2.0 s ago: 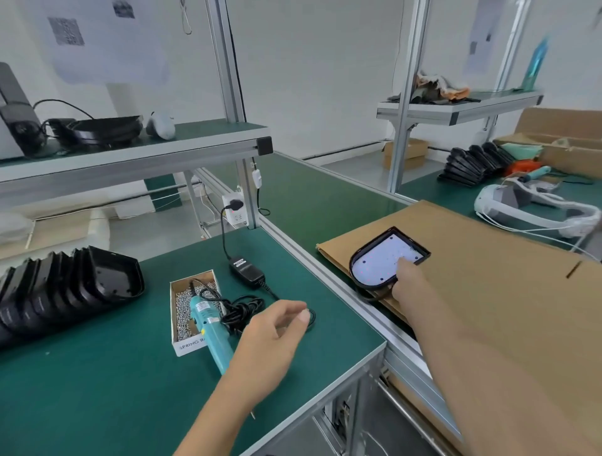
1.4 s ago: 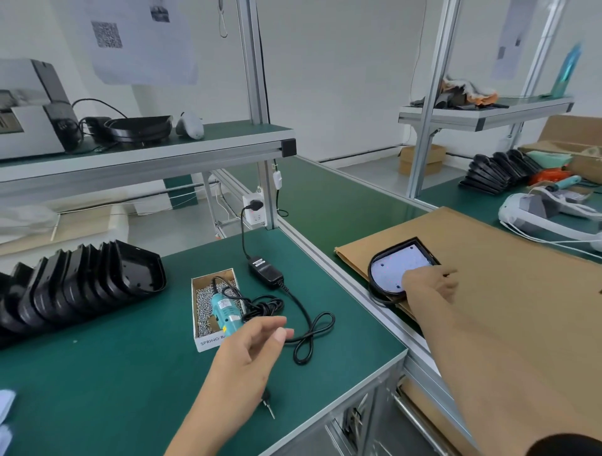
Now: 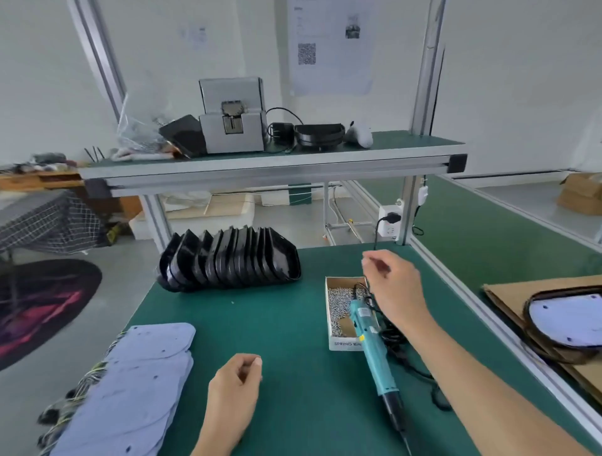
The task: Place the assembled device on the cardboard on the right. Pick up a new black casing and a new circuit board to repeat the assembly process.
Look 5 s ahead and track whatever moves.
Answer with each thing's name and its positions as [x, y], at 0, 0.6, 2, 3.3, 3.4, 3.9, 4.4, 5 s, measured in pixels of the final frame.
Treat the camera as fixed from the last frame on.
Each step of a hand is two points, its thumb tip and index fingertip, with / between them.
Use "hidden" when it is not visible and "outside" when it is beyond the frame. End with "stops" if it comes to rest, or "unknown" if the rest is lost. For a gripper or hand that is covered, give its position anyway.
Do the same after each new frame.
black plastic casing: [285, 255] [280, 252] [284, 360] stops
white circuit board with black cable: [132, 390] [132, 390] [114, 408] [41, 338] [59, 303] [300, 252] [319, 312] [322, 320]
left hand: [258, 361]/[263, 363] [254, 364]/[256, 381] [79, 417]/[84, 407] [4, 383]/outside outside/[4, 409] outside [259, 262]/[242, 287] [263, 334]/[243, 354]
right hand: [365, 261]/[360, 259] [283, 278]/[289, 283] [134, 401]/[151, 395] outside outside [265, 202]/[252, 216] [253, 268]/[267, 299] [297, 276]/[294, 286]

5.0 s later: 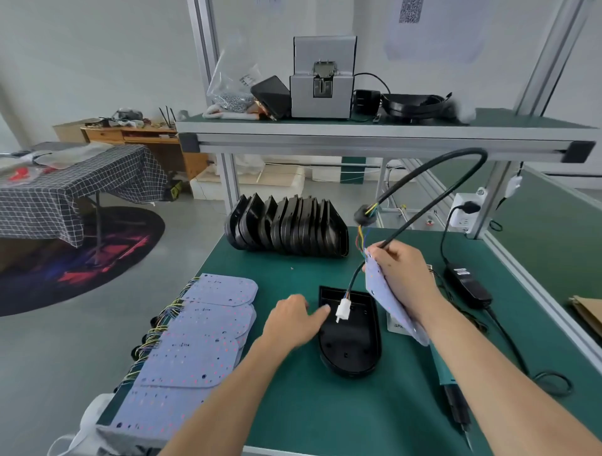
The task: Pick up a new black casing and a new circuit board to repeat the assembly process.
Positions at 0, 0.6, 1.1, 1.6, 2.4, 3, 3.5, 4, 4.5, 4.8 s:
black plastic casing: [350, 333] [350, 330] [343, 320] [347, 311] [352, 267] [355, 241] [349, 278] [332, 323] [330, 328] [325, 333]
white circuit board with black cable: [392, 301] [392, 313] [397, 315] [389, 324] [415, 348] [414, 314] [425, 343] [393, 365] [374, 390] [368, 391]
left hand: [327, 303]/[306, 317] [324, 311]/[314, 320] [319, 300]/[312, 305] [326, 283]/[315, 271] [313, 283]/[321, 288] [323, 256]/[318, 222] [324, 245]/[330, 225] [328, 244]/[310, 274] [314, 248]/[321, 274] [318, 246]/[334, 266]
right hand: [372, 252]/[368, 262] [377, 258]/[366, 258] [380, 256]/[369, 257] [359, 273]/[351, 272] [365, 272]/[359, 285] [371, 249]/[389, 275] [370, 276]/[380, 299] [382, 286]/[373, 288] [329, 299]/[334, 284] [333, 290]/[335, 284]

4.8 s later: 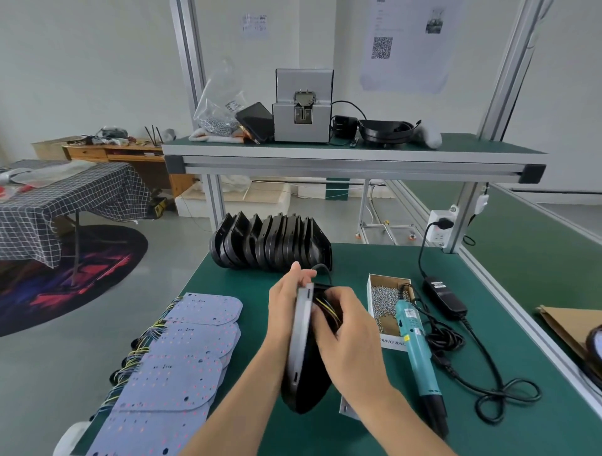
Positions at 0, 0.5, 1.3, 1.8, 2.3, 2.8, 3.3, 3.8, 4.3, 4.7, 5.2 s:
black plastic casing: [306, 348] [329, 301] [329, 297] [330, 294] [326, 290] [326, 296] [329, 295] [330, 290] [318, 303] [322, 305] [329, 336]
white circuit board with black cable: [349, 404] [341, 377] [341, 364] [343, 358] [338, 363] [341, 357] [354, 368] [353, 356] [342, 364] [337, 375] [340, 339]
left hand: [299, 263]/[316, 282] [326, 296]/[321, 270] [316, 282]/[317, 262] [314, 279]/[310, 260] [310, 286]/[307, 265] [311, 285]/[306, 266] [304, 276]/[305, 264] [292, 260]/[313, 256] [299, 261]/[306, 267] [311, 265]/[319, 267] [314, 278]/[328, 291]
right hand: [313, 306]/[316, 300] [321, 287]/[328, 287] [329, 278]/[331, 280] [335, 270]/[333, 264] [322, 277]/[314, 266] [322, 277]/[310, 262] [356, 281]/[354, 270] [349, 306]/[355, 321] [339, 332]/[360, 276] [334, 364]/[317, 322] [337, 311]/[339, 290]

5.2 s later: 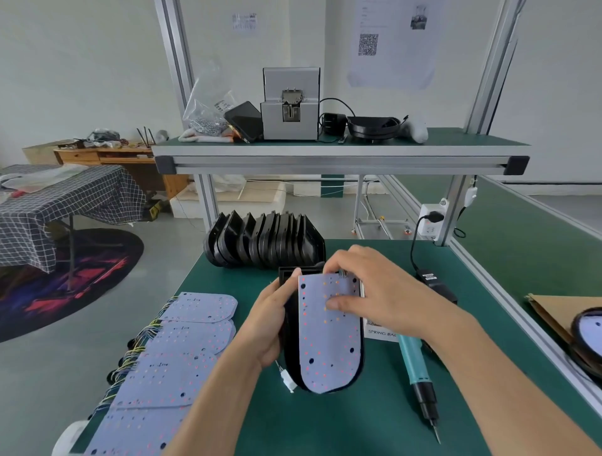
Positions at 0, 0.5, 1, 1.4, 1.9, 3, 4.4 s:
black plastic casing: [320, 329] [321, 328] [328, 324] [335, 324] [334, 328] [336, 351] [337, 356]
white circuit board with black cable: [329, 331] [322, 330] [333, 325] [334, 326] [334, 330] [335, 353] [336, 357]
left hand: [304, 272]/[318, 285] [288, 262]/[319, 282] [279, 259]/[322, 272] [305, 315]/[320, 309] [307, 288]/[317, 274] [326, 300]/[325, 292] [324, 301]/[325, 297]
right hand: [326, 304]/[327, 283] [325, 299]/[314, 270] [354, 296]/[341, 303] [348, 303]/[346, 296] [344, 306]/[343, 297] [343, 292]/[338, 291] [342, 299]/[340, 297]

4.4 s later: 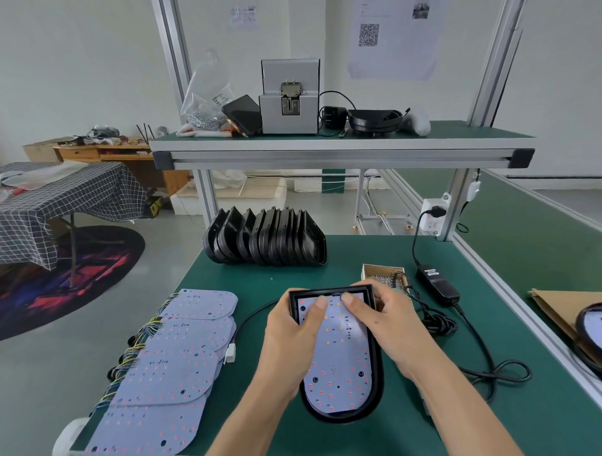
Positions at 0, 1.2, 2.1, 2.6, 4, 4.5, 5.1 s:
black plastic casing: [338, 353] [354, 346] [400, 355] [384, 341] [377, 391] [377, 401] [379, 392]
white circuit board with black cable: [337, 354] [352, 346] hidden hidden hidden hidden hidden
left hand: [324, 297]/[326, 294] [335, 327]/[349, 307] [330, 292]/[327, 271] [350, 274]/[359, 264] [380, 292]/[361, 313] [391, 300]/[371, 324] [390, 281]/[368, 305]
right hand: [342, 295]/[341, 293] [354, 289]/[350, 288] [413, 313]/[383, 304] [433, 287]/[428, 257] [374, 342]/[362, 332] [381, 356]/[365, 341] [379, 344]/[364, 331]

